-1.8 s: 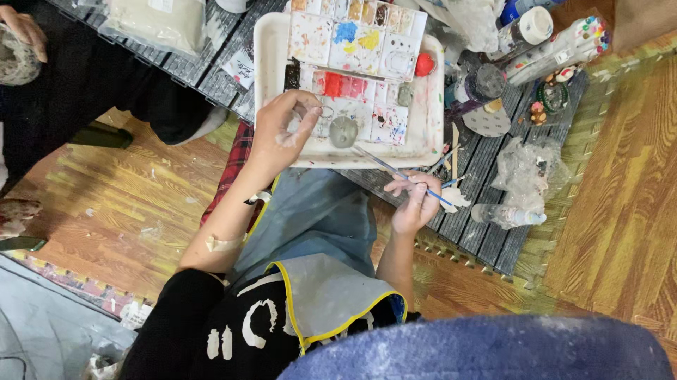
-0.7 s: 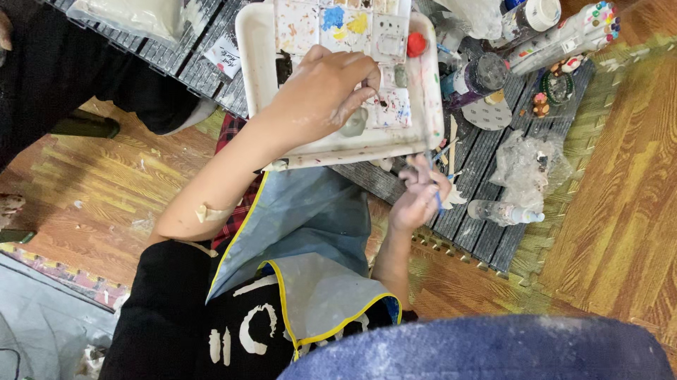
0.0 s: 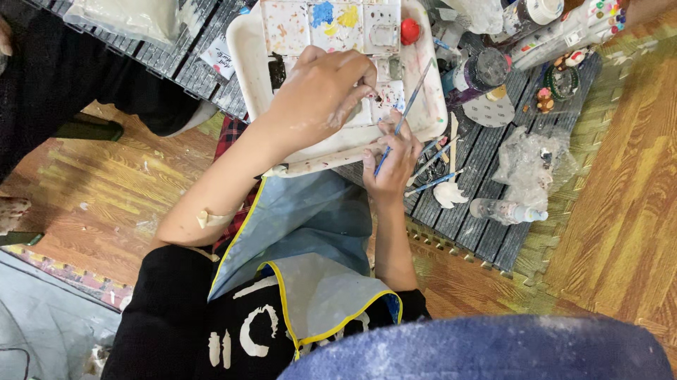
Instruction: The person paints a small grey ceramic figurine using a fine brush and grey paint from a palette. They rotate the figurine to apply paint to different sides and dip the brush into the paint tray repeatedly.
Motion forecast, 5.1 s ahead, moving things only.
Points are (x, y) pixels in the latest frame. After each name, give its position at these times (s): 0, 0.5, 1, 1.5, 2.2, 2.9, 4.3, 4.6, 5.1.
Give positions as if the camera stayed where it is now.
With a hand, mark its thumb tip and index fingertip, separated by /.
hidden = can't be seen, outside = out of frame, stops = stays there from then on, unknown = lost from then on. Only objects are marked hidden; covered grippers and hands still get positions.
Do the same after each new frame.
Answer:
small grey ceramic figurine: (352, 108) (339, 102) (319, 97) (290, 99) (284, 108) hidden (336, 106) (337, 106) (337, 126)
left hand: (366, 94)/(365, 83) (353, 84)/(350, 73) (330, 74)/(327, 61) (295, 70)/(290, 66) (282, 80)/(278, 72) (309, 92)/(305, 84) (371, 63)/(367, 55) (371, 70)/(366, 62) (365, 98)/(361, 86)

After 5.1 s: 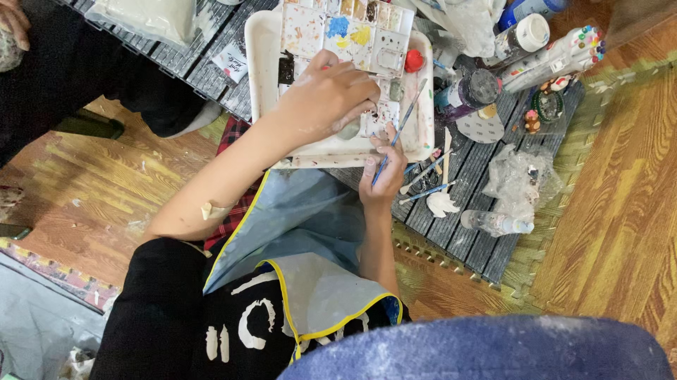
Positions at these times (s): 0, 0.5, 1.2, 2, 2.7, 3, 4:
thin blue paintbrush: (399, 132) (399, 134) (436, 156) (423, 164) (411, 170) (363, 125) (354, 128)
small grey ceramic figurine: (347, 126) (343, 120) (335, 104) (311, 79) stops
left hand: (370, 106)/(367, 95) (357, 101)/(355, 89) (282, 103)/(274, 96) (222, 153)/(235, 136) (242, 152)/(243, 137) (294, 185)/(290, 151) (298, 183)/(302, 161)
right hand: (373, 154)/(381, 145) (374, 155)/(383, 145) (451, 167)/(441, 157) (437, 177)/(434, 168) (413, 172)/(415, 167) (372, 144)/(373, 131) (366, 148)/(361, 135)

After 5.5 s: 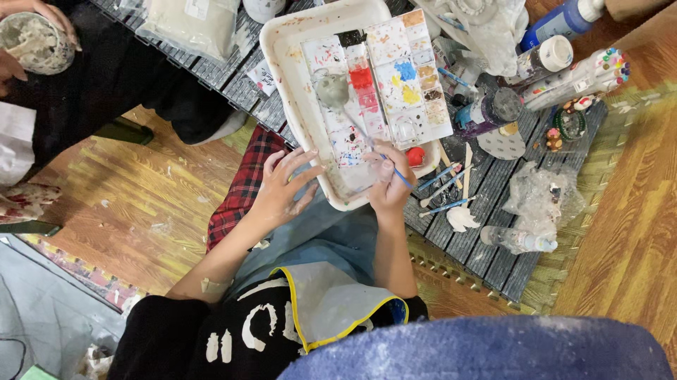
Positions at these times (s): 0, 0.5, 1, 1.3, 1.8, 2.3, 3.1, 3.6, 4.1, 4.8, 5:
thin blue paintbrush: (377, 149) (379, 151) (401, 158) (452, 154) (466, 174) (463, 188) (441, 187) (422, 189) (417, 191) (433, 199) (430, 199)
white plastic tray with paint palette: (349, 102) (349, 102) (354, 103) (369, 109) (384, 117) (384, 112) (363, 105) (361, 98) stops
left hand: (313, 188)/(321, 169) (313, 189)/(319, 169) (319, 199)/(332, 177) (343, 212)/(362, 198) (307, 177)/(310, 162) (322, 202)/(326, 176) (341, 197)/(345, 173) (354, 209)/(359, 178) (355, 208)/(359, 177) (353, 210)/(355, 181) (353, 209)/(356, 182)
right hand: (386, 158)/(380, 144) (388, 159)/(381, 146) (416, 166)/(406, 153) (463, 174)/(462, 168) (488, 200)/(477, 184) (479, 207)/(478, 199) (466, 207)/(461, 201) (439, 202)/(434, 197) (434, 205)/(428, 200) (453, 217)/(449, 212) (447, 210)/(447, 209)

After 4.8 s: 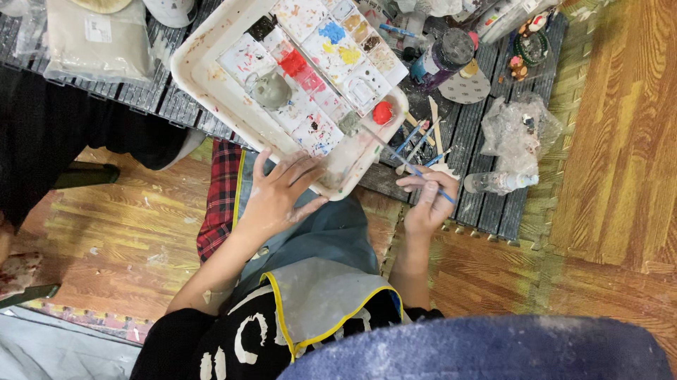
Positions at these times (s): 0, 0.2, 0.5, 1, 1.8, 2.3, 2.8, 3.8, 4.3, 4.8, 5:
thin blue paintbrush: (407, 165) (406, 164) (399, 162) (395, 162) (400, 161) (397, 164) (398, 165) (384, 167) (389, 161) (395, 164) (400, 160)
right hand: (432, 178)/(428, 174) (426, 171)/(427, 170) (415, 165)/(416, 165) (409, 168)/(408, 166) (419, 174)/(417, 168) (412, 175)/(410, 169) (413, 175)/(409, 169) (400, 177)/(394, 169) (402, 170)/(397, 162) (413, 170)/(405, 164) (414, 167)/(409, 160)

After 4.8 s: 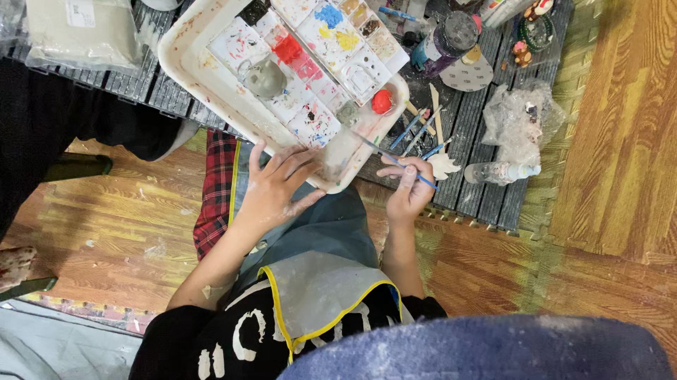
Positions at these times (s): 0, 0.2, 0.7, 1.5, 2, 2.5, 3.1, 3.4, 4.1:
thin blue paintbrush: (394, 159) (399, 155) (393, 157) (401, 151) (403, 153) (407, 154) (417, 162) (424, 167) (437, 154)
white plastic tray with paint palette: (284, 77) (284, 77) (284, 77) (284, 77) (284, 77) (284, 77) (284, 77) (284, 77) (306, 86)
left hand: (323, 192)/(316, 165) (323, 191)/(315, 166) (323, 192)/(315, 165) (322, 191)/(315, 164) (323, 193)/(317, 164) (322, 192)/(318, 161) (322, 184)/(317, 155) (324, 185)/(321, 157) (329, 202)/(337, 189)
right hand: (412, 166)/(404, 160) (413, 162)/(408, 156) (405, 166)/(399, 160) (414, 164)/(413, 159) (417, 164)/(417, 157) (423, 164)/(424, 158) (432, 170)/(430, 171) (438, 172)/(436, 169) (453, 177)/(448, 168)

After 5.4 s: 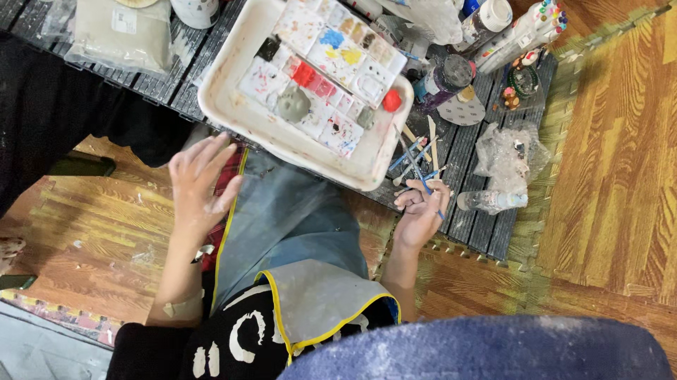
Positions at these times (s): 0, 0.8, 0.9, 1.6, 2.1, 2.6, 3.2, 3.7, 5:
thin blue paintbrush: (421, 177) (423, 178) (423, 179) (429, 182) (426, 188) (412, 181) (400, 179) stops
small grey ceramic figurine: (292, 104) (292, 104) (292, 104) (292, 107) (295, 109) (293, 109) (299, 114) (317, 113) (317, 125)
left hand: (244, 179)/(232, 146) (247, 148)/(241, 123) (250, 134)/(247, 112) (267, 121)/(264, 112) (273, 122)/(270, 108) (282, 106)/(285, 84) (301, 96)/(313, 85) (329, 103)/(341, 95) (340, 127)/(345, 119)
right hand: (440, 193)/(431, 184) (448, 196)/(436, 188) (448, 197)/(436, 188) (454, 199)/(443, 191) (448, 199)/(437, 192) (441, 198)/(429, 191) (424, 196)/(416, 191) (425, 199)/(416, 195) (423, 200)/(413, 197)

